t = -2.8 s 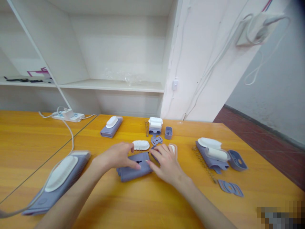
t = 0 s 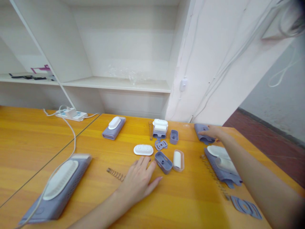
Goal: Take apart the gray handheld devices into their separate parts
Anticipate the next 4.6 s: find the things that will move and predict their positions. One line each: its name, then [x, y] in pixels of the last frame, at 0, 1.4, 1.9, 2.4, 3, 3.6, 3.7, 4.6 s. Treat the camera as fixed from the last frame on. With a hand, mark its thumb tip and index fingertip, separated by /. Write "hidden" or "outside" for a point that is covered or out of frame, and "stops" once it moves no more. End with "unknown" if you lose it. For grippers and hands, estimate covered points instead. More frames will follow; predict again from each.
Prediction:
gray oval inner cup: [163, 162] [212, 129] [215, 135] stops
white oval brush pad: [143, 150] [143, 150] [145, 150] [146, 148] [141, 149] [148, 150] [153, 150] [200, 125]
metal coil spring: [118, 176] [118, 176] [118, 176] [118, 176] [177, 136] [184, 125] [183, 128] [183, 128]
left hand: [158, 177]/[156, 167] [151, 163]/[148, 163] [143, 155]/[142, 147] [144, 154]/[144, 145] [140, 156]/[141, 146] [147, 158]/[148, 146] [151, 157]/[153, 144] [182, 170]/[182, 161]
right hand: [199, 132]/[204, 131] [209, 125]/[217, 123] [214, 132]/[217, 130] [158, 157]/[155, 152] [181, 147]/[175, 145] [178, 135]/[178, 129] [166, 150]/[161, 137] [204, 129]/[204, 124]

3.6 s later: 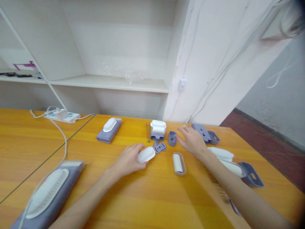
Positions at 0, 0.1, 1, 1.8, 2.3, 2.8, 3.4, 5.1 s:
white oval brush pad: [146, 155] [152, 155] [198, 126] [201, 127] stops
metal coil spring: [185, 128] [185, 135] stops
white roller in clear cap: [179, 163] [179, 163] [179, 163] [189, 141] [202, 130] [205, 132] stops
flat gray slotted plate: [160, 148] [160, 148] [160, 148] [160, 148] [161, 147] [159, 147] [180, 151] [202, 148]
left hand: [144, 162]/[146, 150] [150, 162]/[151, 147] [181, 174]/[182, 165] [169, 167]/[167, 150] [163, 163]/[161, 153] [159, 159]/[162, 158] [157, 159]/[162, 152] unknown
right hand: [177, 137]/[177, 131] [165, 154]/[160, 140] [202, 130]/[202, 124] [193, 144]/[186, 138] [207, 132]/[201, 128] [161, 155]/[159, 153] [177, 159]/[175, 151] [169, 182]/[165, 175]

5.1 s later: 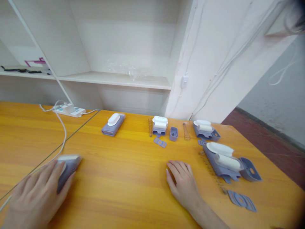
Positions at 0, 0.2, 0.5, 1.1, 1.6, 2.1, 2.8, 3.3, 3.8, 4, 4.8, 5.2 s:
gray device housing with keyhole slots: hidden [72, 181] [139, 176] [159, 159] [152, 149] [154, 148] [158, 145] [154, 142] [152, 143] [155, 146] [160, 150] [161, 150]
white oval brush pad: hidden [72, 171] [138, 173] [157, 156] [150, 147] [153, 146] [159, 143] [155, 139] [152, 140] [155, 144] [158, 147] [156, 147]
clear plastic cap: [70, 158] [90, 158] [157, 177] [173, 165] [178, 156] [176, 163] stops
white roller: [70, 158] [90, 158] [156, 176] [172, 164] [166, 151] [170, 152] [179, 155] [181, 154] [178, 157] [184, 166] stops
right hand: [169, 171]/[165, 165] [168, 173]/[164, 166] [156, 193]/[157, 161] [164, 172]/[166, 152] [170, 156]/[176, 142] [164, 160]/[172, 138] [164, 154]/[168, 137] [168, 151]/[171, 136] [171, 154]/[173, 141] [164, 158]/[173, 133] [160, 160]/[167, 141] [160, 160]/[167, 142]

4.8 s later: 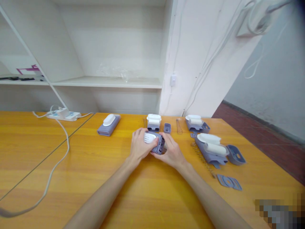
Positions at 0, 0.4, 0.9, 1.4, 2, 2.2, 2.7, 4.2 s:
gray device housing with keyhole slots: [153, 143] [154, 143] [157, 132] [163, 129] [152, 134] [149, 131] [150, 134] [105, 118]
white oval brush pad: [149, 138] [148, 138] [143, 131] [151, 148] stops
left hand: [156, 139]/[150, 131] [153, 137]/[149, 132] [151, 131]/[141, 127] [146, 126]/[151, 130] [140, 119]/[143, 120] [142, 119]/[145, 119] [153, 125]/[148, 120] [106, 111]/[108, 111]
right hand: [153, 152]/[158, 134] [154, 152]/[159, 135] [158, 143]/[169, 128] [160, 141]/[177, 128] [167, 130]/[165, 129] [160, 136]/[159, 134] [151, 148]/[152, 139] [155, 149]/[159, 138]

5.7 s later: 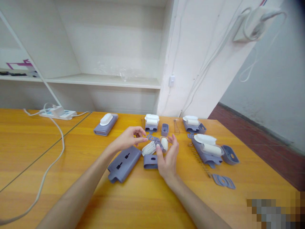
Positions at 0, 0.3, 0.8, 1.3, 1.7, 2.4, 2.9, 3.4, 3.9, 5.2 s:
gray device housing with keyhole slots: [124, 163] [124, 163] [124, 163] [125, 164] [90, 175] [75, 162] [75, 162] [75, 162] [75, 162] [83, 159]
white oval brush pad: [149, 149] [149, 149] [149, 149] [149, 149] [149, 149] [149, 149] [149, 149] [149, 151] [117, 143] [88, 144]
clear plastic cap: [164, 146] hidden hidden hidden hidden hidden hidden hidden hidden [164, 136]
white roller: [164, 144] [164, 144] [164, 144] [164, 144] [164, 144] [164, 144] [164, 144] [164, 144] [164, 144] [163, 136]
gray oval inner cup: [151, 162] [151, 162] [151, 162] [151, 162] [151, 162] [152, 167] [122, 181] stops
metal coil spring: [150, 139] [150, 142] [143, 141] stops
flat gray slotted plate: [158, 142] [165, 139] [165, 146] [160, 149] hidden hidden hidden hidden [159, 157] [159, 157]
left hand: [149, 140]/[148, 138] [147, 142]/[147, 139] [147, 135]/[149, 134] [143, 143]/[145, 139] [102, 168]/[107, 155] [149, 176]/[153, 160] [113, 183]/[123, 170] [149, 156]/[148, 150] [115, 149]/[114, 141] [97, 146]/[91, 139]
right hand: [159, 146]/[171, 135] [162, 141]/[157, 143] [159, 146]/[161, 136] [155, 147]/[154, 140] [156, 146]/[153, 141] [151, 156]/[152, 138] [155, 149]/[154, 139] [154, 153]/[150, 147] [155, 149]/[151, 150] [164, 143]/[162, 137]

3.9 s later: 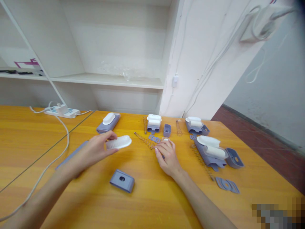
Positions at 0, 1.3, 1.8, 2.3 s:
gray device housing with keyhole slots: [78, 159] [85, 157] [94, 154] [91, 152]
white oval brush pad: [119, 142] [90, 143] [96, 140] [91, 145]
clear plastic cap: hidden [166, 137] [162, 138] [156, 141]
white roller: [166, 140] [166, 137] [162, 138] [157, 140]
left hand: [117, 148]/[116, 140] [99, 145]/[94, 137] [103, 141]/[99, 132] [107, 149]/[102, 134]
right hand: [157, 150]/[153, 150] [166, 144]/[165, 137] [165, 145]/[163, 137] [160, 149]/[158, 138]

